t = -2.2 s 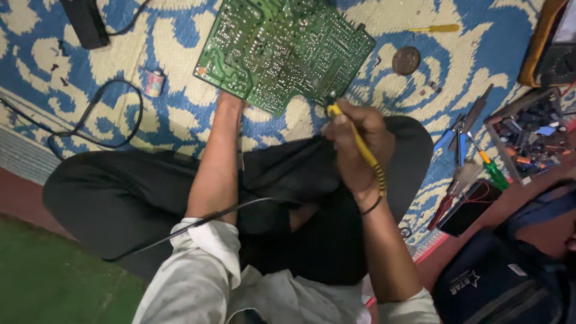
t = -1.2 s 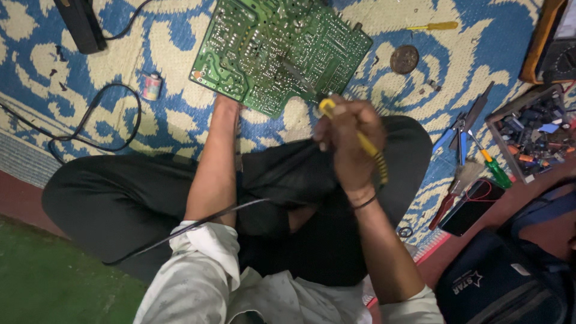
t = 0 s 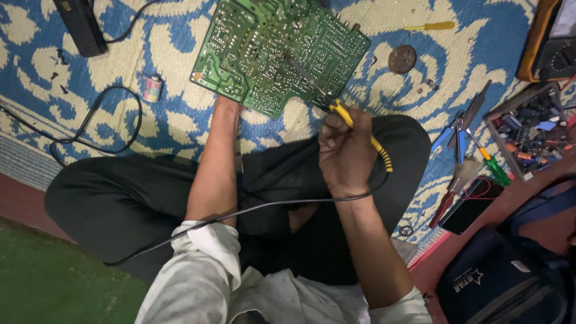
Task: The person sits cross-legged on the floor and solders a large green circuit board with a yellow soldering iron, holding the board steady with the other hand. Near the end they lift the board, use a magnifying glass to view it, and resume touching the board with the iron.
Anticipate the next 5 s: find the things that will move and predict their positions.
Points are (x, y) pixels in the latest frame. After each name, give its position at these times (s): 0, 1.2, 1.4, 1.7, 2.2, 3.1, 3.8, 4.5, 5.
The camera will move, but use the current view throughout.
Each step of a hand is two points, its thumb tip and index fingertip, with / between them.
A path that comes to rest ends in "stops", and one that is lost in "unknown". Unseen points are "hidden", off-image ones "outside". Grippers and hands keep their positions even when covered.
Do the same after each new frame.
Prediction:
yellow soldering iron: (339, 110) (338, 111) (344, 112) (341, 111) (338, 109) (339, 110) (339, 110) (337, 109) (328, 112)
right hand: (357, 108)/(349, 113) (354, 107)/(348, 119) (360, 111)/(349, 115) (360, 110)/(344, 111) (356, 106)/(348, 115) (356, 108)/(347, 115) (356, 108)/(344, 112) (354, 108)/(345, 110) (340, 111)/(335, 112)

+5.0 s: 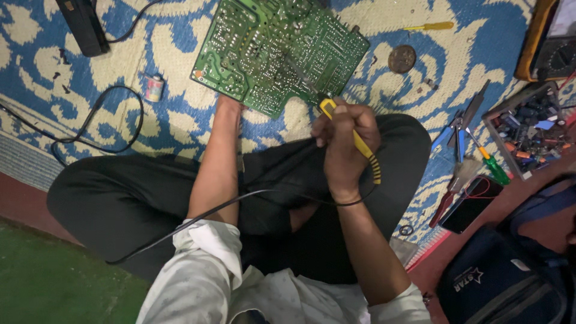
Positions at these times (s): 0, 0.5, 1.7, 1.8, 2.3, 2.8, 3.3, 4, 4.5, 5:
yellow soldering iron: (329, 109) (325, 109) (321, 112) (322, 112) (458, 168) (347, 102) (331, 107) (262, 155) (330, 116) (325, 113)
right hand: (342, 108)/(336, 109) (337, 109)/(332, 111) (333, 113)/(331, 114) (334, 114)/(331, 114) (520, 110)/(510, 111) (358, 102)/(352, 103) (333, 112)/(335, 104) (269, 153)/(268, 142) (339, 117)/(338, 115) (330, 116)/(330, 109)

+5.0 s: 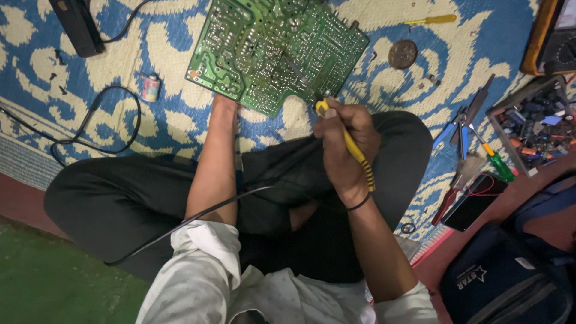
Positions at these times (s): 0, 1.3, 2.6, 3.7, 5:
yellow soldering iron: (325, 111) (325, 110) (350, 113) (324, 114) (334, 117)
right hand: (330, 113)/(330, 106) (332, 110)/(330, 109) (358, 111)/(359, 110) (326, 118)/(327, 114) (339, 121)/(341, 113)

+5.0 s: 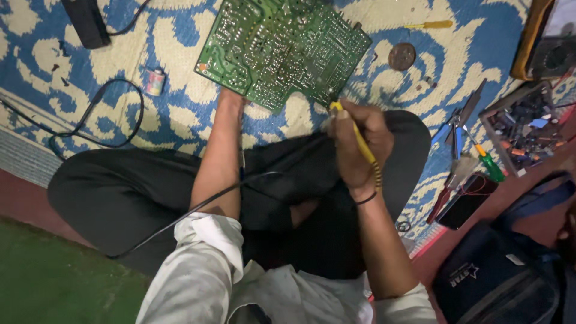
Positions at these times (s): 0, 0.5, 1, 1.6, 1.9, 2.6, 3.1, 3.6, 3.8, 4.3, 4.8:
green circuit board: (281, 45) (281, 44) (281, 45) (280, 45) (281, 44) (282, 45) (281, 44) (282, 35) (286, 32) (295, 32) (297, 29)
yellow soldering iron: (339, 112) (329, 109) (327, 111) (331, 106) (331, 109) (327, 110) (324, 111) (350, 111) (354, 113) (362, 117) (361, 109)
left hand: (241, 35)/(257, 29) (241, 37)/(256, 31) (241, 36)/(256, 29) (241, 41)/(254, 33) (241, 39)/(255, 31) (246, 41)/(257, 33) (243, 36)/(255, 26) (249, 33)/(267, 19) (252, 22)/(272, 8) (265, 17)/(291, 14) (269, 16)/outside
right hand: (344, 115)/(345, 108) (332, 112)/(333, 104) (328, 114)/(331, 107) (338, 107)/(335, 106) (336, 111)/(336, 105) (329, 113)/(331, 106) (325, 115)/(326, 109) (356, 114)/(353, 105) (362, 113)/(358, 109) (373, 119)/(367, 110) (373, 111)/(368, 101)

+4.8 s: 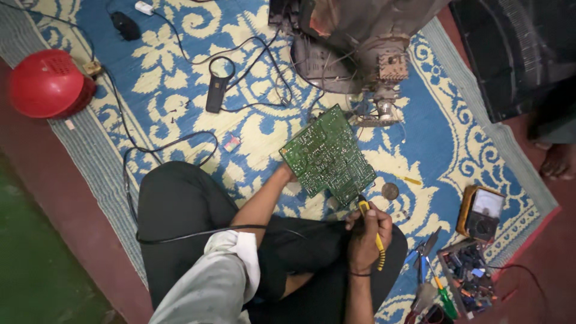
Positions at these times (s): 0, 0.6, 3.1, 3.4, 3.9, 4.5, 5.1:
yellow soldering iron: (365, 210) (360, 215) (339, 206) (338, 205) (347, 207) (373, 214) (396, 242)
left hand: (316, 142)/(331, 138) (299, 144)/(314, 146) unknown
right hand: (373, 212)/(370, 206) (370, 219)/(366, 215) (346, 208)/(345, 201) (344, 206)/(345, 199) (353, 208)/(354, 202) (383, 221)/(380, 215) (409, 258)/(404, 244)

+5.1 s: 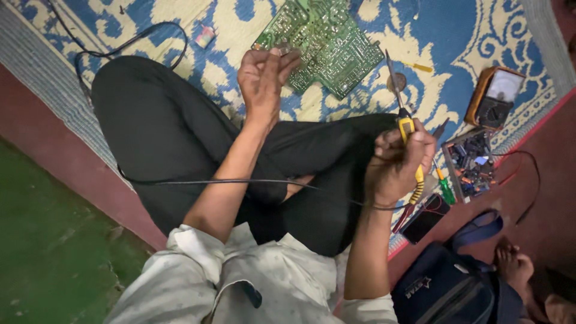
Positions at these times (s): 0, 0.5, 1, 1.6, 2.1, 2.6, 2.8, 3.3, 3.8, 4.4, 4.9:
yellow soldering iron: (406, 128) (407, 125) (400, 113) (170, 111) (30, 110) (40, 108) stops
black magnifying glass: outside outside outside outside outside outside outside outside outside (306, 5) (302, 6)
small transistor: (283, 49) (294, 55) hidden hidden hidden hidden hidden hidden outside outside outside
left hand: (273, 52)/(273, 56) (284, 53)/(286, 51) (288, 55)/(286, 52) (307, 74)/(304, 70) (304, 105)/(301, 99) (311, 120)/(308, 112) (306, 107)/(302, 99) (255, 56)/(245, 45) outside outside outside
right hand: (421, 138)/(415, 126) (421, 135)/(416, 123) (414, 124)/(404, 106) outside (32, 124)/outside unknown

